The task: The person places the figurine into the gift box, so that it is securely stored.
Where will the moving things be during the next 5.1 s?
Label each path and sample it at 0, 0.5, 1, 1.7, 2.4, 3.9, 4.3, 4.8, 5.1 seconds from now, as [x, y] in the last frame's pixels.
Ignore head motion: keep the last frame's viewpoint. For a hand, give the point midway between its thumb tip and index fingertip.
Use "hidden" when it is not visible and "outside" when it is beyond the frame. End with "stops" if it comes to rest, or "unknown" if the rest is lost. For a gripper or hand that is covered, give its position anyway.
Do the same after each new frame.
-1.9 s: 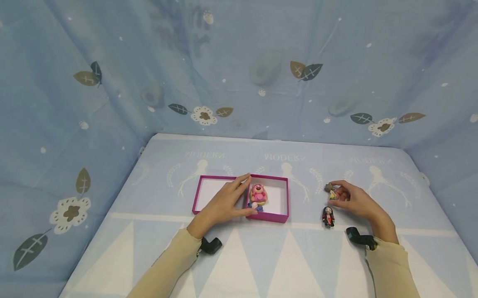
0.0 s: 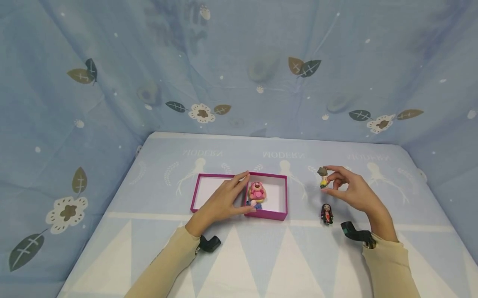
gray-headed figurine in yellow shirt: [323, 176] [308, 180] [289, 186] [276, 192] [276, 194] [272, 193] stops
right hand: [322, 180] [307, 183] [288, 189] [275, 196] [273, 196] [269, 196] stops

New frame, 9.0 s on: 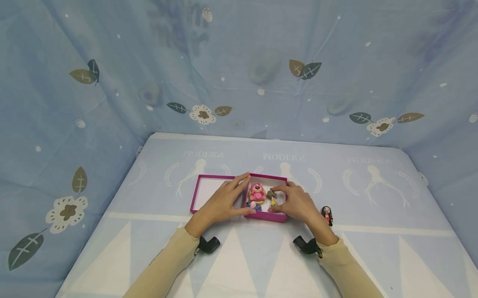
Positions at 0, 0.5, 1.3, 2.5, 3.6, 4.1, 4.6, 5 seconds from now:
right hand: [268, 200] [269, 200] [268, 199] [270, 199] [275, 192] [319, 205] [322, 214] [321, 216]

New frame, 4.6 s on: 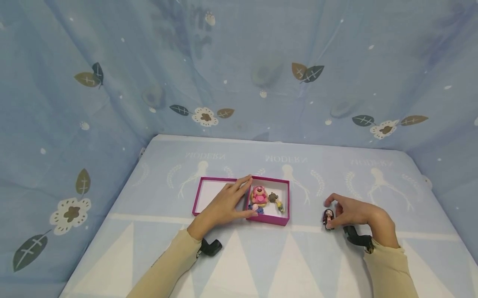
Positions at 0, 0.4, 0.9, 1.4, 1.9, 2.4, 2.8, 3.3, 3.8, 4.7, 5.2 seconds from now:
black-haired girl figurine: [329, 219] [328, 218] [320, 210] [320, 211] [319, 213] [314, 208] [306, 201] [295, 197] [280, 196] [272, 203] [274, 202]
right hand: [325, 217] [324, 219] [316, 211] [315, 211] [315, 214] [311, 209] [303, 203] [292, 199] [278, 197] [269, 205] [271, 203]

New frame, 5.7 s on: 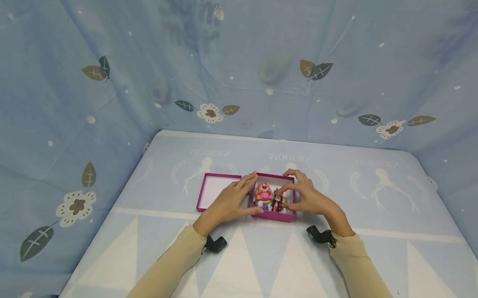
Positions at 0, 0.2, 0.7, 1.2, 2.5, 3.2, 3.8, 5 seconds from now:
left hand: [257, 193] [258, 193] [257, 193] [257, 193] [258, 193] [229, 187] [208, 191] [206, 191]
right hand: [280, 202] [278, 203] [274, 206] [274, 207] [277, 204] [265, 191] [233, 197] [232, 199]

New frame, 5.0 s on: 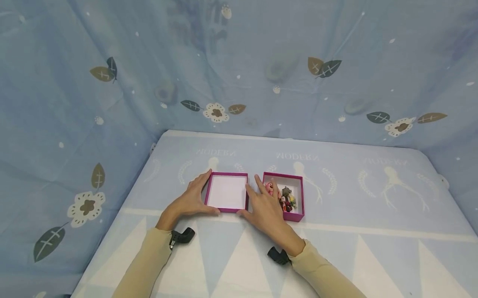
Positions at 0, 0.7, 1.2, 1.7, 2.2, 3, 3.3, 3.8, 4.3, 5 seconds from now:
magenta gift box lid: [227, 192] [225, 186] [233, 175] [256, 173] [274, 174] [282, 171] [283, 167] [287, 161] stops
left hand: [213, 191] [212, 184] [219, 175] [242, 171] [258, 172] [266, 174] [266, 172] [266, 171] [264, 169] [262, 171]
right hand: [240, 199] [240, 195] [249, 183] [274, 180] [291, 182] [301, 179] [302, 177] [305, 171] [305, 170] [308, 174]

